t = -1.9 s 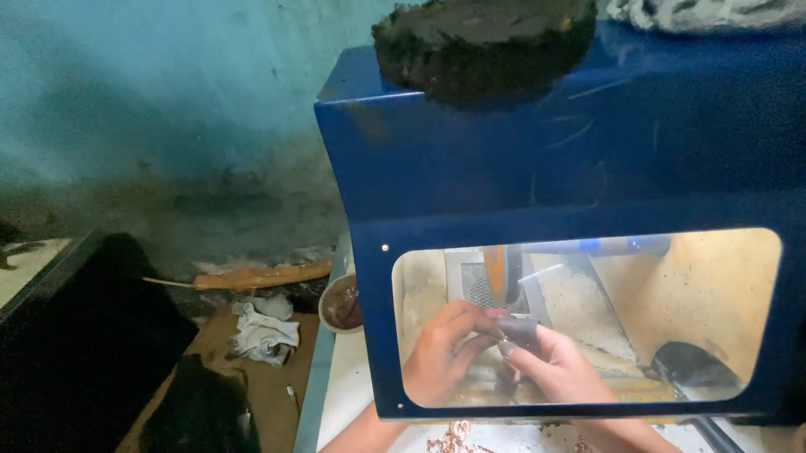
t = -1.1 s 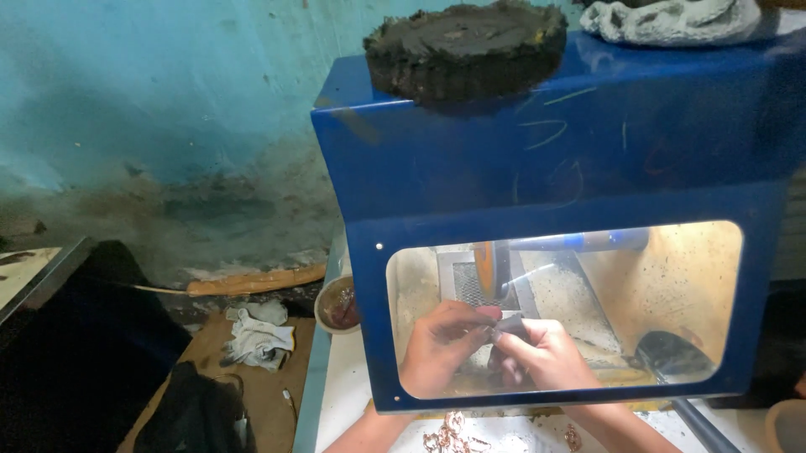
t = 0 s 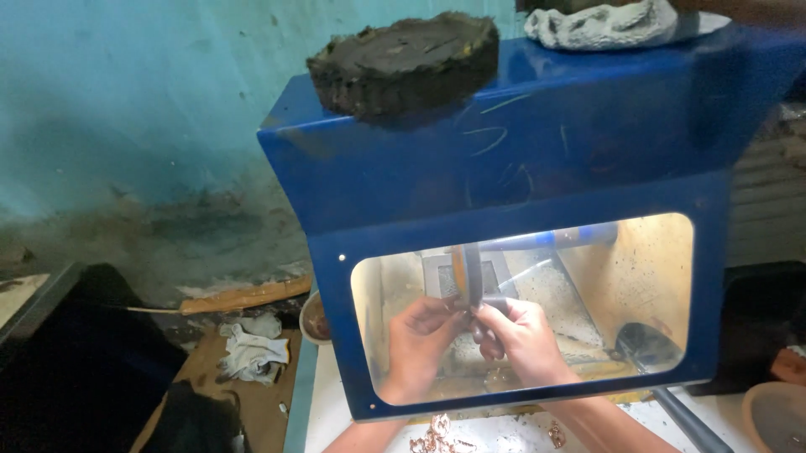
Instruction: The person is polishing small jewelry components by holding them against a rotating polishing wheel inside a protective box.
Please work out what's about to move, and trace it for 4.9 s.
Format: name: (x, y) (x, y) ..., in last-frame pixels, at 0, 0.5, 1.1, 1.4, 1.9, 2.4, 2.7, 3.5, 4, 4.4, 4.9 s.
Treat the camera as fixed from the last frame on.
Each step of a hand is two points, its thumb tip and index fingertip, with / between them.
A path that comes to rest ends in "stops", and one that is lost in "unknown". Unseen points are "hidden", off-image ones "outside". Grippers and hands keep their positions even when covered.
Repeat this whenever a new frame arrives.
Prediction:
small rose-gold jewelry piece: (471, 311) (469, 308) (472, 311) (471, 311) (462, 309) (468, 328) (469, 327) (453, 322) (466, 309) stops
left hand: (468, 315)/(461, 305) (466, 310)/(458, 301) (465, 328)/(456, 307) (468, 327)/(456, 309) (461, 315)/(450, 301) (466, 332)/(467, 318) (469, 333)/(468, 321) (456, 323)/(451, 333) (464, 315)/(451, 295) (463, 309)/(461, 297) (464, 304)/(462, 299)
right hand: (475, 306)/(472, 328) (471, 302)/(473, 330) (472, 319)/(478, 349) (473, 316)/(480, 353) (466, 308)/(473, 336) (471, 333)/(473, 356) (474, 338)/(467, 349) (466, 339)/(456, 316) (473, 308)/(463, 320) (471, 300)/(465, 324) (471, 298)/(471, 328)

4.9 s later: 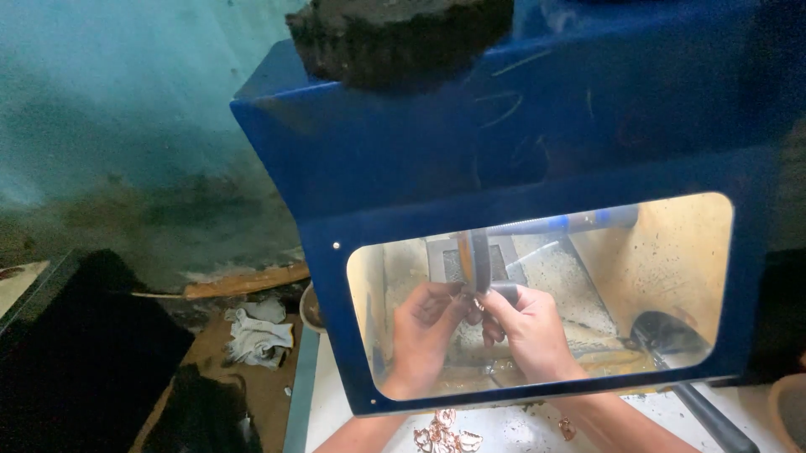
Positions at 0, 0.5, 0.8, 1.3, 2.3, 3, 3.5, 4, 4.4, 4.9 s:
small rose-gold jewelry piece: (476, 299) (473, 303) (472, 309) (472, 300) (471, 293) (470, 295) (476, 315) (479, 329) stops
left hand: (468, 296)/(466, 290) (465, 296)/(462, 292) (463, 320)/(459, 306) (465, 296)/(462, 295) (472, 292)/(467, 292) (468, 292)/(466, 297) (466, 324)/(463, 312) (475, 342)/(468, 319) (481, 347)/(472, 322) (480, 338)/(474, 318)
right hand: (476, 289)/(476, 321) (473, 289)/(471, 320) (481, 316)/(463, 316) (472, 289)/(478, 322) (475, 290)/(477, 321) (475, 291)/(478, 321) (479, 321)/(457, 323) (484, 340)/(483, 362) (488, 342)/(492, 371) (488, 340)/(498, 370)

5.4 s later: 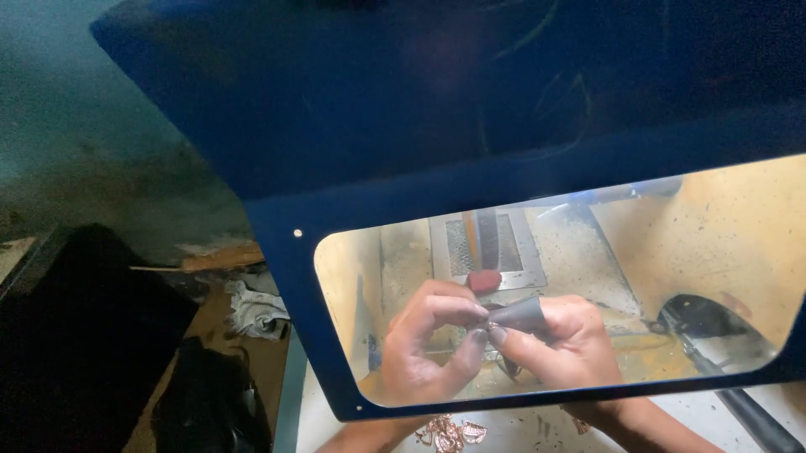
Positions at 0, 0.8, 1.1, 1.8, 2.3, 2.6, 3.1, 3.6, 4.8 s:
small rose-gold jewelry piece: (487, 323) (490, 327) (486, 323) (484, 314) (483, 310) (483, 307) (479, 301) (480, 281) (468, 286)
left hand: (487, 331)/(483, 315) (483, 330)/(490, 319) (480, 323)/(483, 312) (480, 317)/(481, 310) (474, 317)/(480, 313) (478, 311)/(477, 303) (480, 305)/(458, 269) (470, 290)/(450, 264) (464, 295)/(463, 288)
right hand: (490, 326)/(489, 351) (492, 331)/(494, 347) (487, 327)/(493, 341) (492, 321)/(528, 346) (491, 324)/(470, 281) (484, 313)/(487, 274) (484, 305)/(505, 244) (492, 276)/(518, 224) (480, 303)/(489, 246)

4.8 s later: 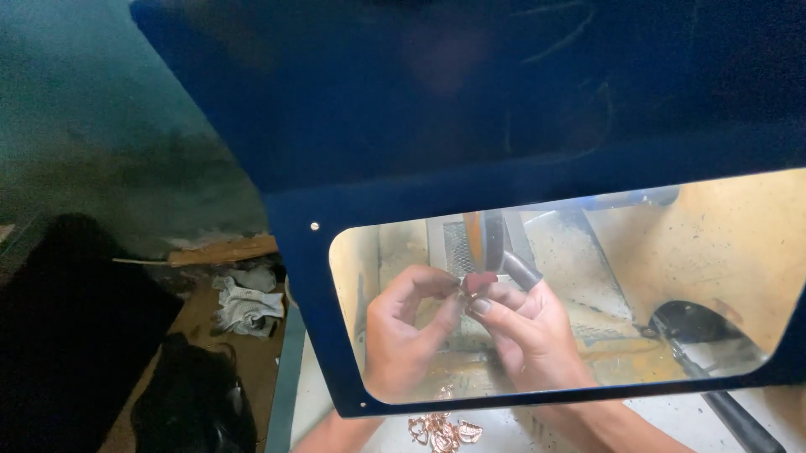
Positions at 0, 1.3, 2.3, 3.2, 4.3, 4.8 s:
small rose-gold jewelry piece: (463, 288) (472, 294) (470, 277) (475, 276) (432, 270) (433, 268)
left hand: (460, 296)/(459, 290) (469, 295)/(464, 287) (469, 276)/(439, 267) (478, 277)/(443, 249) (428, 275)/(414, 251) (427, 273)/(414, 249)
right hand: (475, 304)/(484, 249) (475, 304)/(499, 251) (472, 278)/(517, 232) (483, 275)/(509, 234) (521, 365)/(524, 342) (504, 355)/(494, 312)

